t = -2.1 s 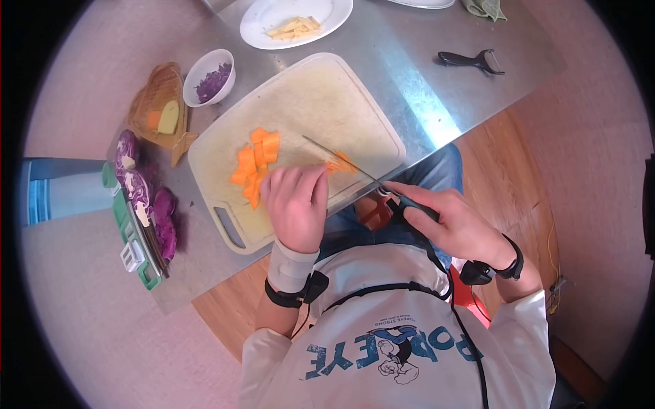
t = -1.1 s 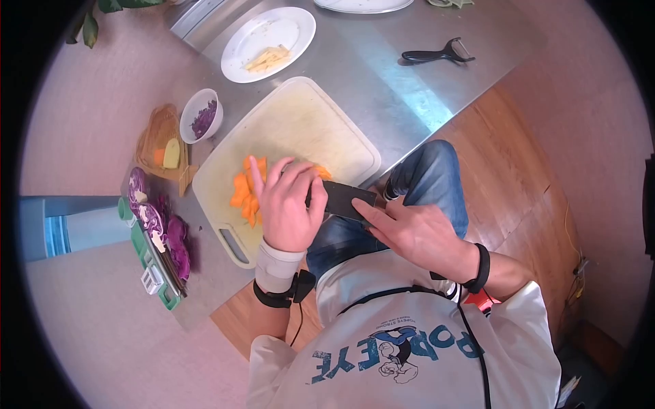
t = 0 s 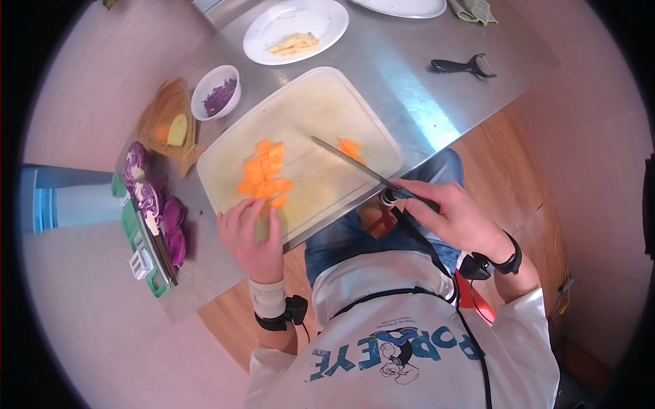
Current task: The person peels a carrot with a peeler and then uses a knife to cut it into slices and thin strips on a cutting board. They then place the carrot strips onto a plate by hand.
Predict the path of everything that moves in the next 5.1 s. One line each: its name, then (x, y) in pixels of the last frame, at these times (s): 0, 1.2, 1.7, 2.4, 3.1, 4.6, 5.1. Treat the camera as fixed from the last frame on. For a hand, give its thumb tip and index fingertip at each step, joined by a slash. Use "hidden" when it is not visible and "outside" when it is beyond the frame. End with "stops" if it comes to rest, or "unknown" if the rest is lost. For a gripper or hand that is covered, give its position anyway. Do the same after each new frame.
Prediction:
kitchen knife with dark handle: (375, 175) (368, 183) (368, 190) (361, 194) (362, 200) (358, 191) (361, 190)
carrot slice: (277, 202) (335, 178) (336, 182) (326, 190) (327, 192) hidden hidden
left hand: (271, 212)/(264, 200) (331, 187)/(328, 181) (331, 194)/(329, 187) (336, 198)/(336, 190) stops
right hand: (408, 203)/(390, 182) (403, 220)/(391, 190) (404, 221)/(389, 195) (402, 232)/(387, 205) (400, 237)/(388, 208) (399, 228)/(380, 195) (396, 227)/(382, 195)

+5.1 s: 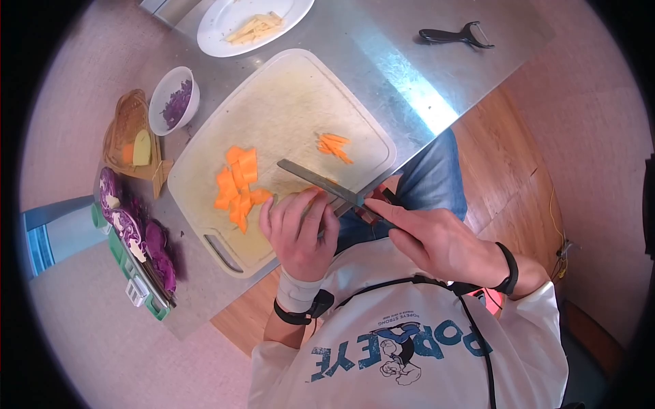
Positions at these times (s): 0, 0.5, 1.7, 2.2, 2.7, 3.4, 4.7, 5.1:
kitchen knife with dark handle: (348, 196) (342, 206) (335, 201) (339, 207) (332, 182) (337, 208) (336, 211) (330, 206)
right hand: (392, 236)/(373, 201) (396, 246)/(370, 211) (383, 240)/(361, 205) (387, 249)/(364, 213) (375, 227)/(355, 192) (385, 250)/(363, 214) (383, 250)/(360, 216) (377, 246)/(355, 212)

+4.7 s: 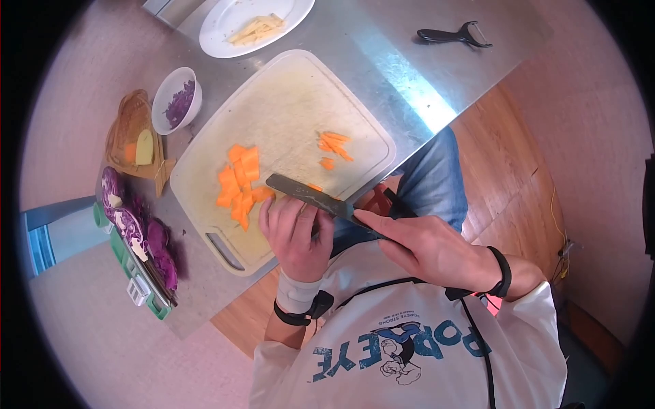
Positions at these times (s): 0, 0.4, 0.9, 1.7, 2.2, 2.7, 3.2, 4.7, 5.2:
kitchen knife with dark handle: (337, 208) (331, 203) (331, 195) (328, 205) (330, 199) (333, 210) (330, 187) (329, 209) (331, 211)
right hand: (384, 246)/(361, 212) (378, 243)/(356, 208) (377, 234)/(356, 198) (374, 243)/(354, 211) (383, 239)/(356, 204) (380, 249)/(358, 215) (374, 230)/(355, 194) (379, 244)/(355, 212) (377, 247)/(356, 214)

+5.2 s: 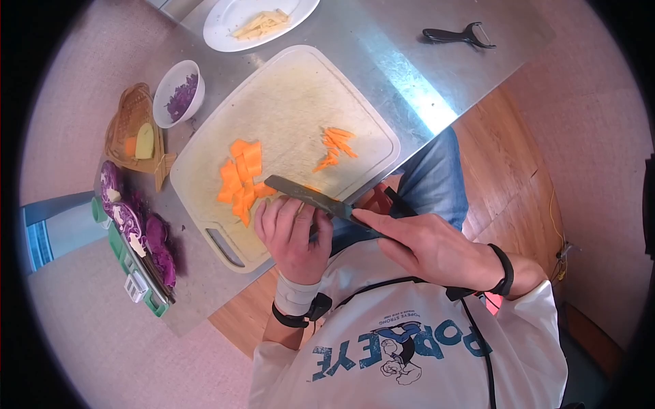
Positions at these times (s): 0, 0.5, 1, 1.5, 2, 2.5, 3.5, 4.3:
kitchen knife with dark handle: (335, 208) (332, 188) (333, 208) (324, 199) (332, 207) (330, 207) (336, 207) (331, 203)
right hand: (381, 244)/(360, 211) (378, 228)/(359, 193) (384, 245)/(356, 213) (371, 235)/(350, 204) (384, 246)/(356, 213) (381, 240)/(354, 209) (386, 245)/(363, 212) (378, 241)/(359, 208)

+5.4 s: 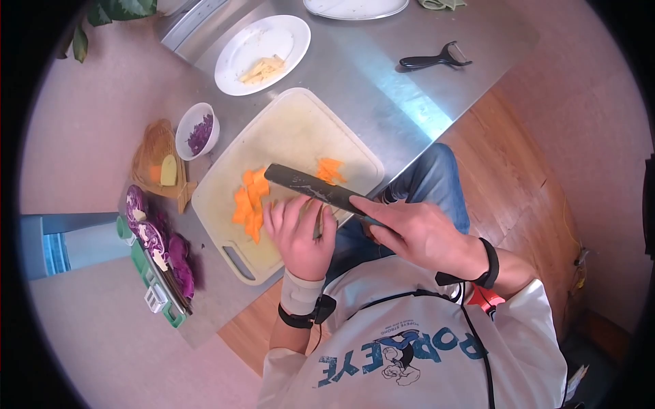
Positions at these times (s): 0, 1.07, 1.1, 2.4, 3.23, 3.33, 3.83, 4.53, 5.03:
kitchen knife with dark handle: (336, 194) (343, 198) (344, 196) (322, 207) (325, 208) (326, 208) (342, 208) (345, 212) (349, 210)
carrot slice: (272, 213) (272, 213) (272, 213) (272, 213) (277, 208) (276, 206) (318, 203) stops
left hand: (322, 211)/(319, 203) (281, 205)/(276, 182) (275, 208)/(270, 186) (271, 225)/(263, 214) (274, 212)/(270, 211) (274, 211)/(269, 210) (319, 212)/(313, 206) (317, 206)/(312, 203) (311, 209)/(304, 201)
right hand: (378, 230)/(355, 198) (379, 231)/(361, 201) (380, 229)/(362, 199) (358, 238)/(341, 211) (363, 242)/(346, 211) (364, 242)/(347, 212) (380, 241)/(364, 212) (388, 241)/(367, 214) (391, 246)/(375, 217)

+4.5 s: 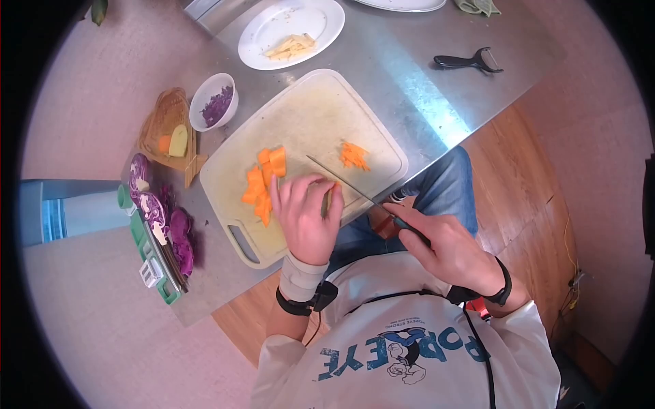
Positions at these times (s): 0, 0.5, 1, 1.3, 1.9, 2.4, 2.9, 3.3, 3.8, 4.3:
kitchen knife with dark handle: (366, 198) (372, 196) (367, 208) (368, 204) (372, 206) (374, 210) (377, 212) (389, 187) (380, 211) (374, 219)
carrot slice: (335, 188) (334, 191) (332, 196) (335, 198) (330, 199) (326, 205) (320, 206) (336, 201) (337, 198) hidden
left hand: (336, 190)/(331, 186) (329, 192)/(323, 184) (334, 201)/(328, 192) (337, 201)/(332, 194) (329, 207)/(328, 196) (326, 212)/(323, 207) (321, 213)/(317, 210) (336, 209)/(332, 205) (341, 210)/(340, 204) (341, 214)/(340, 204)
right hand: (407, 233)/(388, 203) (410, 238)/(397, 207) (404, 245)/(391, 217) (405, 243)/(393, 214) (410, 246)/(397, 218) (416, 241)/(400, 216) (424, 239)/(405, 216) (427, 217)/(407, 193) (420, 248)/(404, 219) (412, 258)/(397, 227)

